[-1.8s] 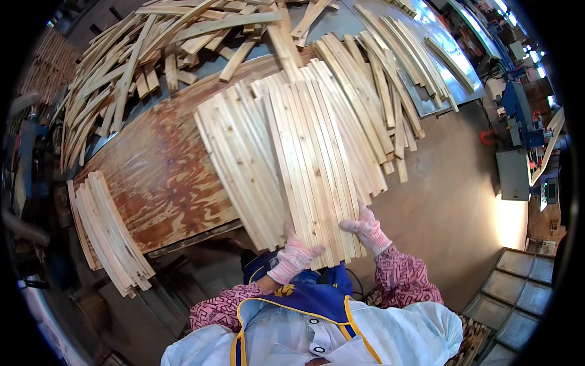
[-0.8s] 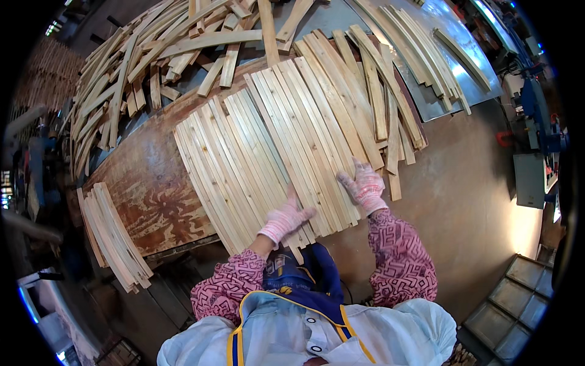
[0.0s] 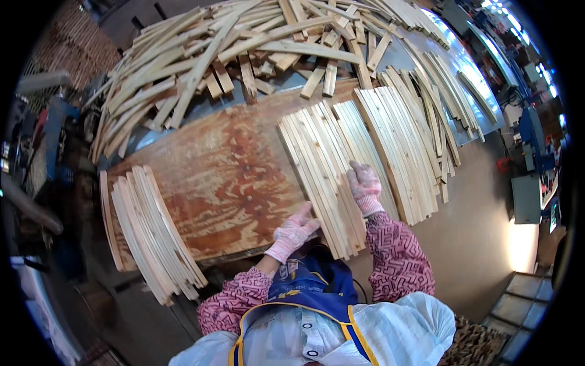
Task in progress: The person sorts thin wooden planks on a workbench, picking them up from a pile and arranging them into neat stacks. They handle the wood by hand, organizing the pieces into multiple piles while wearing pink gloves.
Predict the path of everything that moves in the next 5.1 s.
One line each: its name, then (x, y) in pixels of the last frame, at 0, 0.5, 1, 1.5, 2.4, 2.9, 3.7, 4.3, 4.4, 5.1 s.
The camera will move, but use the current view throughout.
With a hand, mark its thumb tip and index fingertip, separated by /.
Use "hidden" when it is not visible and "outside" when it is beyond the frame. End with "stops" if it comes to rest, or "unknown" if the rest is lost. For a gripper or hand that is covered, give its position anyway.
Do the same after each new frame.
small bundle of wooden planks: hidden (316, 78) (317, 53) (238, 58) (227, 194) (228, 192) (226, 193) (208, 170) (208, 170) (312, 183)
pair of wooden planks: (361, 59) (357, 51) (362, 47) (396, 65) (288, 156) (301, 164) (301, 164) (301, 164) (301, 164) hidden
left hand: (317, 224)/(308, 204) (276, 133)/(266, 118) (309, 89)/(308, 68) (202, 69)/(222, 52) (239, 242)/(226, 226) (242, 211)/(221, 199) (225, 221)/(225, 214) (227, 237)/(228, 227) (222, 237)/(224, 228) (266, 228)/(257, 186)
right hand: (352, 171)/(354, 161) (360, 85)/(370, 82) (361, 80)/(371, 69) (430, 93)/(429, 81) (296, 189)/(295, 189) (260, 220)/(260, 217) (257, 279)/(250, 272) (210, 196)/(229, 170) (208, 195)/(228, 167) (246, 247)/(258, 226)

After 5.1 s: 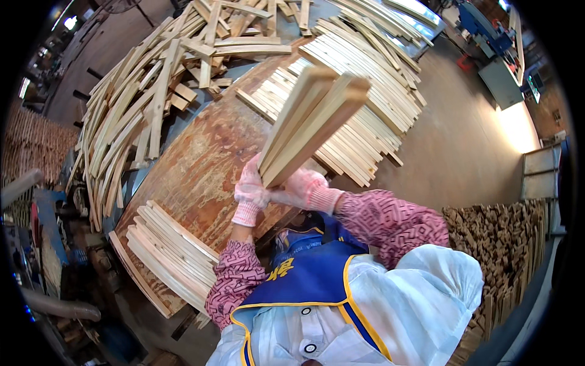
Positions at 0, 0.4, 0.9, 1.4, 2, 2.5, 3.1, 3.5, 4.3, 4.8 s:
small bundle of wooden planks: (306, 124) (311, 144) (331, 84) (329, 77) stops
thin wooden plank: (162, 96) (162, 96) (162, 96) (162, 96) (177, 110) (187, 183) (186, 169) (197, 189) (207, 191) (207, 191)
thin wooden plank: hidden hidden hidden hidden (123, 143) (123, 143) (123, 143) (136, 133) (171, 179) (194, 204)
left hand: (286, 186)/(260, 152) (295, 146)/(296, 124) (249, 93)/(242, 93) (220, 106)/(208, 102) (166, 143)/(159, 130) (198, 182)/(187, 188) (198, 169)/(200, 169) (218, 200)/(218, 199) (169, 195)/(155, 182) (200, 215)/(183, 208)
right hand: (277, 210)/(278, 188) (331, 160)/(328, 131) (351, 114)/(364, 89) (304, 95)/(310, 71) (186, 67)/(171, 63) (183, 123)/(184, 119) (166, 144)/(164, 137) (153, 124)/(154, 117) (232, 139)/(226, 132) (167, 135)/(173, 108)

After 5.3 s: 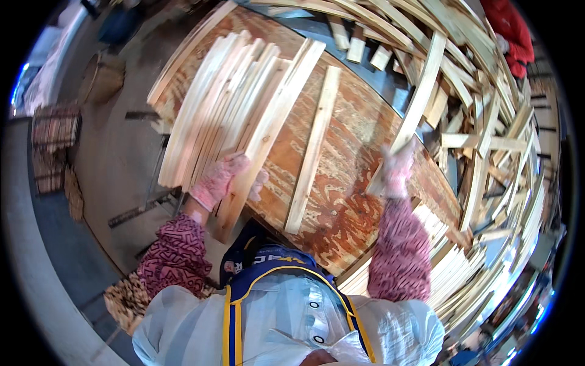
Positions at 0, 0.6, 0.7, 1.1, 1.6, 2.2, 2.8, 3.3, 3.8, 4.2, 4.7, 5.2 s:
thin wooden plank: (313, 148) (313, 148) (313, 148) (313, 148) (313, 148) (313, 148) (325, 138) (320, 138) (341, 114) (317, 123) (320, 135) (320, 135)
thin wooden plank: (270, 133) (153, 150) (143, 152) (159, 165) (186, 142) (155, 134) hidden hidden hidden hidden hidden hidden
thin wooden plank: (416, 105) (347, 155) (347, 159) (369, 150) (384, 169) (355, 174) (334, 150) (325, 143) (347, 121) (323, 128) (325, 139) (325, 139)
thin wooden plank: hidden hidden hidden hidden hidden hidden (449, 79) (476, 78) (419, 129) (334, 130) (335, 137) (335, 137)
thin wooden plank: hidden hidden hidden hidden hidden hidden hidden hidden hidden (466, 132) (388, 174) (341, 153)
thin wooden plank: hidden hidden hidden hidden hidden hidden hidden hidden hidden (508, 110) (508, 110) (442, 140)
left hand: (244, 157)/(258, 161) (129, 153)/(147, 147) (128, 157)/(139, 152) (163, 168)/(163, 168) (183, 138)/(182, 143) (149, 173)/(142, 165) (317, 171)/(311, 146) (307, 173)/(302, 147) (393, 154)/(388, 149) (301, 179)/(308, 153) (380, 196)/(380, 192) (314, 203)/(316, 188)
right hand: (382, 146)/(413, 137) (330, 206)/(362, 195) (329, 208)/(357, 196) (353, 207)/(369, 204) (360, 221)/(383, 212) (348, 214)/(342, 215) (307, 208)/(316, 194) (428, 78)/(452, 96) (428, 150)/(435, 150) (457, 139)/(456, 141) (376, 216)/(372, 218) (432, 164)/(443, 155)

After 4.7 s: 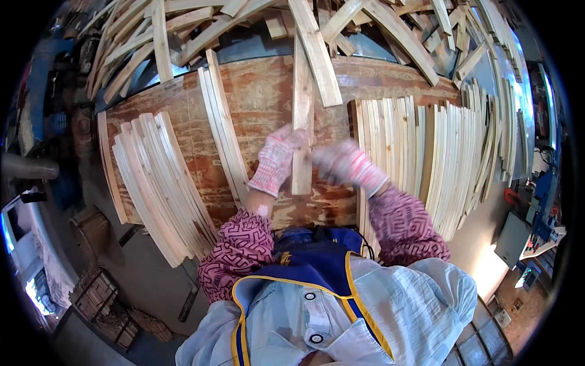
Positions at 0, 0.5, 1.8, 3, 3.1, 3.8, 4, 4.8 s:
thin wooden plank: (303, 110) (257, 131) (244, 143) stops
thin wooden plank: (315, 50) (317, 34) (224, 132) (117, 150) (113, 149) (114, 166) stops
thin wooden plank: hidden hidden (256, 18) (303, 98) (302, 104) (258, 128) (253, 130) (261, 142)
thin wooden plank: hidden hidden hidden (222, 7) (222, 7) (222, 7) outside (212, 136)
left hand: (303, 139)/(305, 133) (268, 190)/(260, 177) (242, 166)/(225, 149) (123, 180)/(108, 173) (121, 182)/(106, 174) (277, 177)/(265, 168) (269, 185)/(249, 166) (227, 196)/(204, 178)
right hand: (315, 158)/(320, 160) (320, 66)/(331, 45) (319, 132)/(310, 112) (282, 89)/(293, 58) (293, 97)/(307, 62) (276, 71)/(283, 51) (292, 18)/outside (229, 42)/(232, 28)

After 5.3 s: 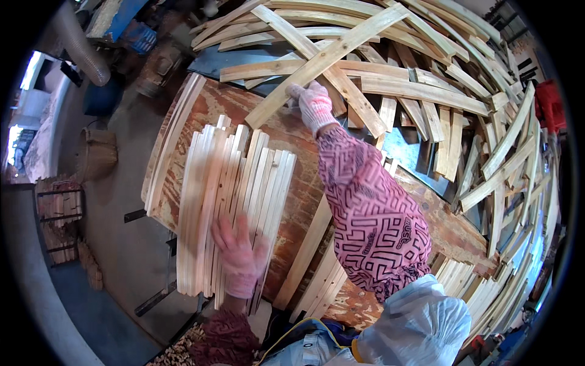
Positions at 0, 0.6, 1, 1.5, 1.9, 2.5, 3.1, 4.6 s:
thin wooden plank: (327, 60) (325, 89) (311, 153) (309, 213) (318, 229) (270, 211) stops
thin wooden plank: (320, 66) (300, 47) (345, 68) (410, 229) (373, 246) (371, 247) hidden hidden
thin wooden plank: hidden hidden hidden hidden hidden (433, 95) (458, 140) (390, 261)
thin wooden plank: hidden hidden hidden hidden hidden (519, 146) (519, 146) (515, 194)
left hand: (265, 242)/(241, 216) (300, 166)/(297, 164) (290, 233)/(290, 222) (291, 276)/(283, 255) (311, 278)/(314, 256) (265, 281)/(255, 266) (359, 210)/(365, 175) (350, 283)/(348, 257)
right hand: (288, 86)/(293, 91) (333, 113)/(343, 84) (394, 132)/(394, 110) (399, 275)/(379, 279) (343, 303)/(364, 281) (416, 172)/(424, 156) (392, 185)/(388, 161) (465, 195)/(473, 193)

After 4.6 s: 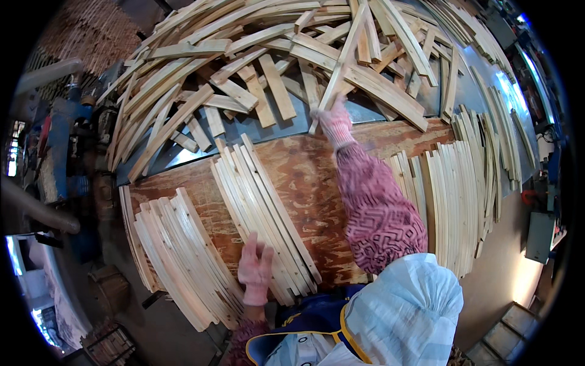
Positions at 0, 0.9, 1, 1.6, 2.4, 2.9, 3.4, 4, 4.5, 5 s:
thin wooden plank: (342, 64) (225, 224) (227, 223) (230, 229) (230, 229) hidden hidden hidden hidden hidden
thin wooden plank: (361, 81) (326, 79) (328, 76) (261, 168) (229, 223) (192, 221) (192, 221) (192, 221) hidden hidden
thin wooden plank: (361, 70) (361, 70) (361, 70) (317, 61) (278, 217) (268, 213) stops
thin wooden plank: hidden hidden hidden hidden (180, 98) (169, 107) (168, 187) (196, 240) stops
thin wooden plank: (169, 128) (169, 128) (169, 128) (169, 128) (169, 128) (169, 128) (155, 144) (200, 176) (233, 206) (229, 227)
thin wooden plank: hidden hidden hidden hidden hidden hidden hidden (172, 80) (167, 75) (203, 155)
left hand: (269, 250)/(252, 233) (244, 263)/(232, 259) (246, 262)/(234, 258) (284, 253)/(277, 232) (262, 268)/(249, 257) (212, 228)/(190, 217) (196, 218)/(199, 207) (235, 232)/(221, 220) (250, 255)/(238, 253) (245, 248)/(222, 241)
right hand: (313, 113)/(329, 103) (382, 107)/(379, 92) (382, 111)/(379, 98) (368, 97)/(377, 76) (286, 220)/(293, 207) (182, 145)/(185, 142) (197, 109)/(185, 96) (246, 222)/(253, 218) (212, 100)/(211, 74) (270, 176)/(262, 180)

